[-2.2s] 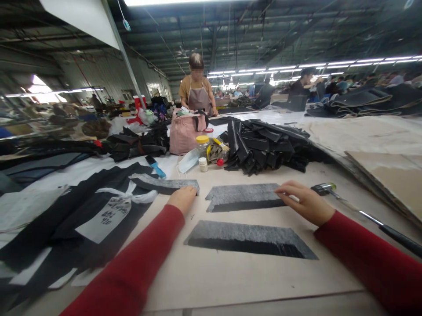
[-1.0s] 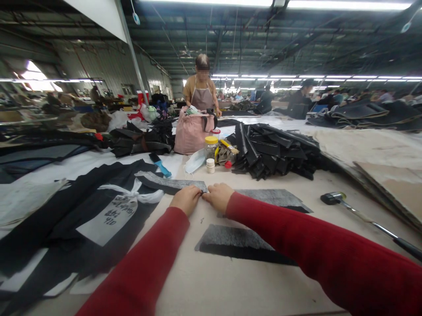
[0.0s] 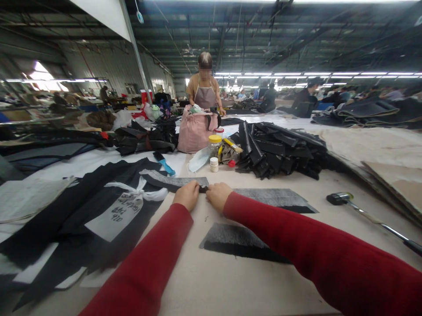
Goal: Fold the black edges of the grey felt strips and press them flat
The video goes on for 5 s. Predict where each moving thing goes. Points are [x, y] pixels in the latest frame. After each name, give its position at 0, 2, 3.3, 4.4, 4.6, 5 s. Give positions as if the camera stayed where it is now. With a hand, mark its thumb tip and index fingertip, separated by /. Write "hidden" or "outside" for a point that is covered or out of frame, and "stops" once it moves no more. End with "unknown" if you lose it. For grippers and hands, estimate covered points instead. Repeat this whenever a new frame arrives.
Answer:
black strip with narrow grey felt edge: [174, 183] [201, 315] [274, 251] [264, 245] stops
left hand: [197, 187]/[199, 188] outside [218, 240]/[216, 226] [219, 240]/[215, 236] [219, 240]/[216, 235] [217, 243]/[218, 238]
right hand: [207, 197]/[210, 199] [260, 289]/[253, 300] [323, 253]/[340, 266] [318, 251]/[333, 261] [318, 253]/[331, 262] [325, 257]/[318, 237]

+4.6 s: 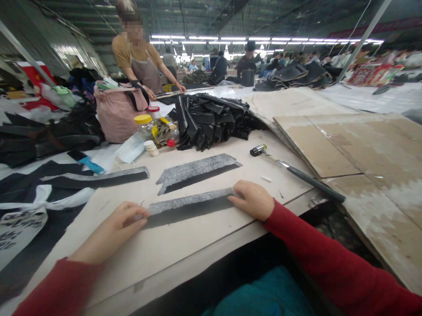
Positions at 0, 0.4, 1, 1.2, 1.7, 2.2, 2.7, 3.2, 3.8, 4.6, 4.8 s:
black strip with narrow grey felt edge: [191, 207] [192, 208] [191, 209] [200, 205] [184, 210] [182, 210] [181, 211] [181, 211] [181, 212] [181, 209] [177, 211]
left hand: [147, 220]/[149, 216] [145, 223]/[151, 218] [117, 211]/[121, 210] [193, 204]/[196, 201] [231, 202]/[240, 199] [230, 203]/[239, 197] [231, 201]/[237, 200] [231, 198]/[238, 191] [232, 198]/[238, 192] [231, 199]/[227, 181] [231, 199]/[226, 184]
right hand: [230, 198]/[238, 200] [233, 198]/[230, 186] [239, 202]/[233, 199] [238, 203]/[233, 199] [250, 197]/[244, 195] [243, 197]/[238, 195] [243, 201]/[235, 196] [243, 202]/[235, 195] [247, 204]/[238, 200] [246, 194]/[239, 195] [233, 188]/[236, 195]

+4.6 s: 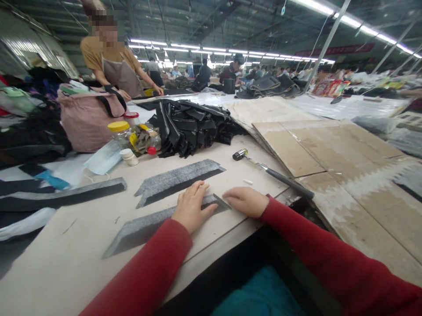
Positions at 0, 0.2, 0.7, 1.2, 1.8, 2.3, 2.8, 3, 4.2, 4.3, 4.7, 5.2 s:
black strip with narrow grey felt edge: [162, 222] [157, 225] [158, 221] [159, 221] [160, 216] [198, 207] [199, 210] [198, 211] [182, 216] [181, 216] [179, 219] [183, 216]
left hand: [215, 205]/[210, 188] [214, 206]/[209, 190] [204, 199]/[207, 197] [203, 199]/[210, 197] [204, 204]/[211, 203] [195, 202]/[203, 195] [198, 203]/[204, 203] [192, 206]/[204, 200] [164, 213]/[175, 204] [163, 213]/[174, 205] [164, 214]/[176, 211] [160, 219]/[170, 210]
right hand: [229, 199]/[222, 201] [216, 194]/[220, 201] [216, 194]/[215, 195] [217, 194]/[211, 195] [217, 201]/[217, 202] [219, 196]/[210, 193] [212, 202]/[210, 204] [204, 202]/[209, 203] [191, 208]/[188, 205] [192, 207]/[181, 206] [184, 211]/[179, 213] [197, 209]/[201, 205]

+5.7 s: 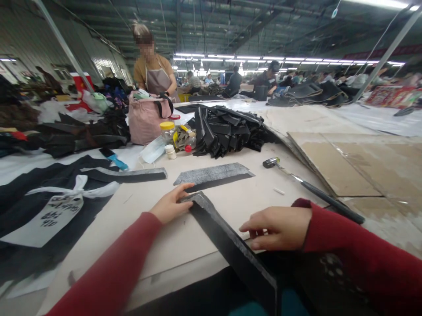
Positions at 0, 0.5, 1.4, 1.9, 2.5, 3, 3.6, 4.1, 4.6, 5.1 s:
black strip with narrow grey felt edge: [231, 248] [233, 249] [237, 249] [237, 249] [238, 250] [239, 251] [241, 220] [226, 213] [224, 213] [251, 203]
left hand: [193, 203]/[195, 186] [202, 201]/[205, 200] [195, 202]/[203, 206] [208, 203]/[215, 195] [209, 203]/[216, 201] [217, 205]/[215, 207] [209, 198]/[210, 202] [202, 204]/[205, 203] [202, 203]/[208, 204] [199, 211]/[208, 212]
right hand: [252, 243]/[239, 235] [214, 201]/[210, 200] [212, 201]/[208, 203] [217, 199]/[211, 200] [224, 198]/[217, 200] [225, 203]/[219, 203] [227, 210]/[222, 205] [223, 204]/[214, 200] [222, 204]/[214, 204] [220, 208]/[219, 212]

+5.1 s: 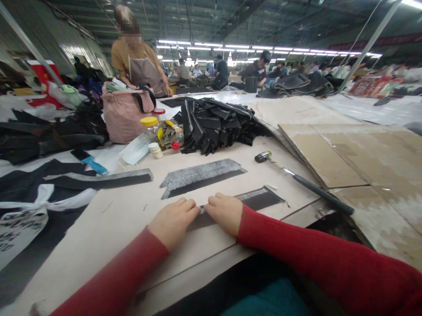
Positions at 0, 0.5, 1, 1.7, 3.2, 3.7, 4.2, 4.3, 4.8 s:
black strip with narrow grey felt edge: [244, 203] [250, 203] [230, 208] [248, 202] [232, 204] [213, 214] [210, 216] [218, 211] [225, 206]
left hand: [188, 216]/[198, 215] [198, 212]/[204, 209] [187, 214]/[190, 201] [189, 224]/[191, 209] stops
right hand: [211, 211]/[210, 215] [220, 210]/[207, 202] [275, 187]/[270, 188] [208, 218]/[206, 220] [192, 220]/[192, 221] [218, 206]/[217, 209] [213, 207]/[213, 209] [227, 203]/[225, 205] [260, 188]/[257, 189]

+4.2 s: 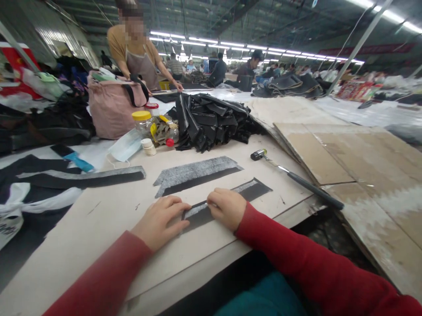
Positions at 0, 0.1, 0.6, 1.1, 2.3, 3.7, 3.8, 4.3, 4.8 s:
black strip with narrow grey felt edge: [208, 213] [215, 208] [222, 203] [222, 203] [205, 213] hidden hidden hidden hidden
grey felt strip with black edge: [198, 174] [198, 174] [198, 174] [198, 174] [198, 174] [190, 171] [198, 167] [201, 166] [200, 158]
left hand: [187, 221]/[191, 209] [188, 221]/[191, 209] [187, 220]/[191, 208] [187, 221]/[191, 208] [201, 201]/[197, 210] [179, 192]/[185, 189] [183, 192]/[188, 192] [181, 190]/[182, 186] [177, 188]/[177, 181]
right hand: [211, 204]/[210, 206] [225, 201]/[223, 202] [257, 185]/[254, 186] [261, 184]/[257, 186] [210, 206]/[210, 202] [197, 169]/[196, 168] [193, 188]/[194, 187] [190, 179]/[191, 182] unknown

